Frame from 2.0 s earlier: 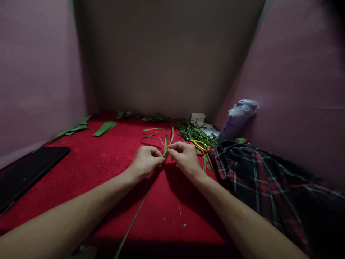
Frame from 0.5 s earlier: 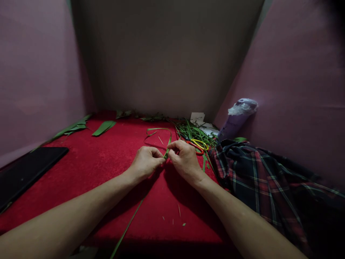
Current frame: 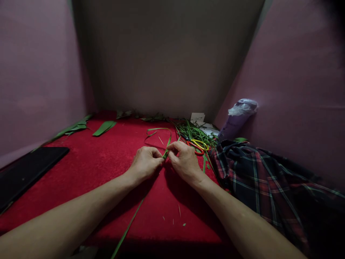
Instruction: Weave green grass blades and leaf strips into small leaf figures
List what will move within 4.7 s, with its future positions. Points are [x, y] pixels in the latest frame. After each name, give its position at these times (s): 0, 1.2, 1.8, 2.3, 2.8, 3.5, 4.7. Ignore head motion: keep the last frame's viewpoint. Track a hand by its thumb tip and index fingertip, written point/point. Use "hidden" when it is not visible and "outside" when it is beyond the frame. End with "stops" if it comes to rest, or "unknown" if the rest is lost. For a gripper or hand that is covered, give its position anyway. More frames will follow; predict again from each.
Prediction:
green woven leaf figure with trailing strips: [166, 153] [161, 147] [159, 142] stops
left hand: [164, 160]/[163, 162] [164, 151]/[160, 153] [163, 144]/[158, 147] [163, 145]/[158, 148] stops
right hand: [172, 151]/[167, 151] [166, 148]/[167, 157] [157, 158]/[158, 168] [157, 159]/[159, 167] [164, 146]/[162, 155] [161, 149]/[161, 155] [159, 151]/[161, 159]

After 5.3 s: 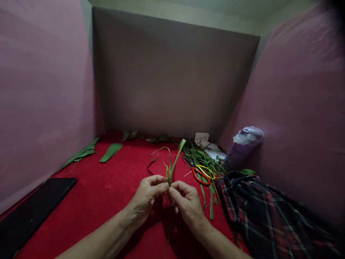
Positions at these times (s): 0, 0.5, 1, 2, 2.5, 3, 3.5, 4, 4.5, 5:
green woven leaf figure with trailing strips: [169, 181] [170, 179] [169, 179] [169, 179] [166, 176] [166, 177] [167, 178] [172, 184] [174, 187] [175, 189]
left hand: [169, 185]/[167, 183] [170, 184]/[168, 183] [170, 184]/[167, 185] [169, 183]/[168, 186] [168, 181]/[165, 184] [168, 182]/[167, 184] [167, 182]/[165, 184] [172, 189]/[170, 192] [173, 193]/[172, 197] [174, 197]/[173, 200]
right hand: [168, 187]/[170, 197] [169, 186]/[171, 196] [168, 187]/[169, 196] [169, 186]/[169, 194] [167, 186]/[169, 197] [167, 186]/[172, 200] [165, 189]/[170, 201] [183, 178]/[181, 170] [180, 181]/[177, 179] [182, 183]/[177, 182]

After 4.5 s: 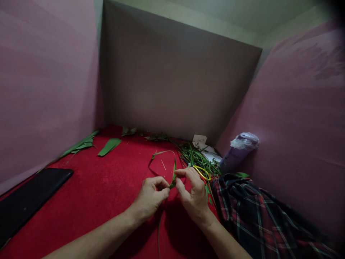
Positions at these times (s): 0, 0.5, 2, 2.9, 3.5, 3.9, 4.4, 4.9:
right hand: [179, 179]/[176, 176] [181, 181]/[176, 179] [180, 179]/[176, 176] [179, 173]/[179, 176] [180, 175]/[183, 181] [179, 176]/[181, 181] [179, 176]/[182, 181] [180, 174]/[181, 179]

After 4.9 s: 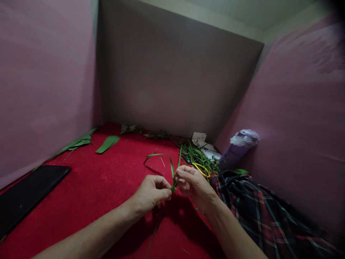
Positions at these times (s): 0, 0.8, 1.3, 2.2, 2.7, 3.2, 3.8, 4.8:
green woven leaf figure with trailing strips: [174, 187] [174, 187] [173, 184] [168, 176] [169, 178] [167, 175] [168, 183] [166, 183]
left hand: [171, 193]/[170, 195] [172, 194]/[171, 194] [172, 191]/[170, 193] [166, 184]/[165, 183] [166, 186]/[166, 186] [166, 184]/[165, 183] [165, 187]/[165, 187] [163, 187]/[161, 188]
right hand: [179, 170]/[180, 175] [179, 171]/[178, 171] [185, 164]/[182, 167] [174, 177]/[173, 177] [179, 176]/[173, 174] [179, 175]/[175, 173] [175, 184]/[176, 190] [175, 194]/[179, 189]

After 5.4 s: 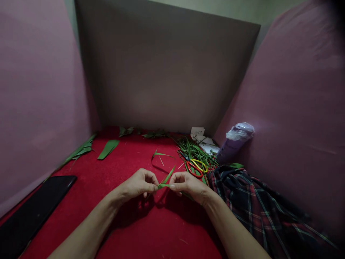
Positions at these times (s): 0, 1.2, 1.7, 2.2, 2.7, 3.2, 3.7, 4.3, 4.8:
green woven leaf figure with trailing strips: [162, 186] [172, 159] [164, 154] [164, 157] [164, 158] [166, 157] [166, 157] [163, 153] [164, 154]
left hand: [158, 190]/[158, 191] [170, 163]/[168, 164] [163, 156]/[162, 156] [162, 159]/[162, 159] [163, 160]/[162, 161] [163, 161]/[162, 162] [163, 161]/[162, 162] [163, 155]/[161, 156] [164, 156]/[162, 158]
right hand: [171, 189]/[174, 189] [180, 157]/[175, 157] [173, 155]/[168, 155] [174, 158]/[167, 158] [176, 156]/[170, 153] [177, 155]/[171, 151] [174, 156]/[169, 154] [173, 156]/[170, 155] [172, 157]/[169, 157]

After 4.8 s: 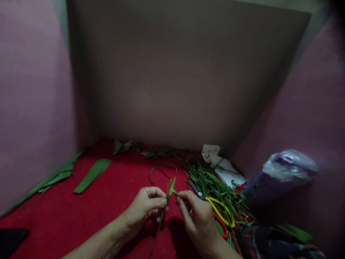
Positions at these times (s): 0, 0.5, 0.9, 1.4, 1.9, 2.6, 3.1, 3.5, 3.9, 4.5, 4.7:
left hand: [168, 200]/[165, 201] [170, 208]/[167, 209] [170, 208]/[167, 209] [169, 207]/[167, 208] [170, 205]/[166, 206] [169, 200]/[165, 202] [168, 202]/[165, 204] [170, 205]/[166, 206] [172, 207]/[169, 209] [169, 205]/[165, 204] [170, 204]/[165, 203]
right hand: [181, 201]/[177, 201] [185, 196]/[181, 197] [183, 198]/[181, 200] [175, 196]/[178, 205] [177, 198]/[179, 197] [178, 193]/[181, 198] [176, 196]/[178, 198] [175, 196]/[178, 210] [176, 195]/[174, 210] [178, 192]/[178, 207] [177, 194]/[179, 205]

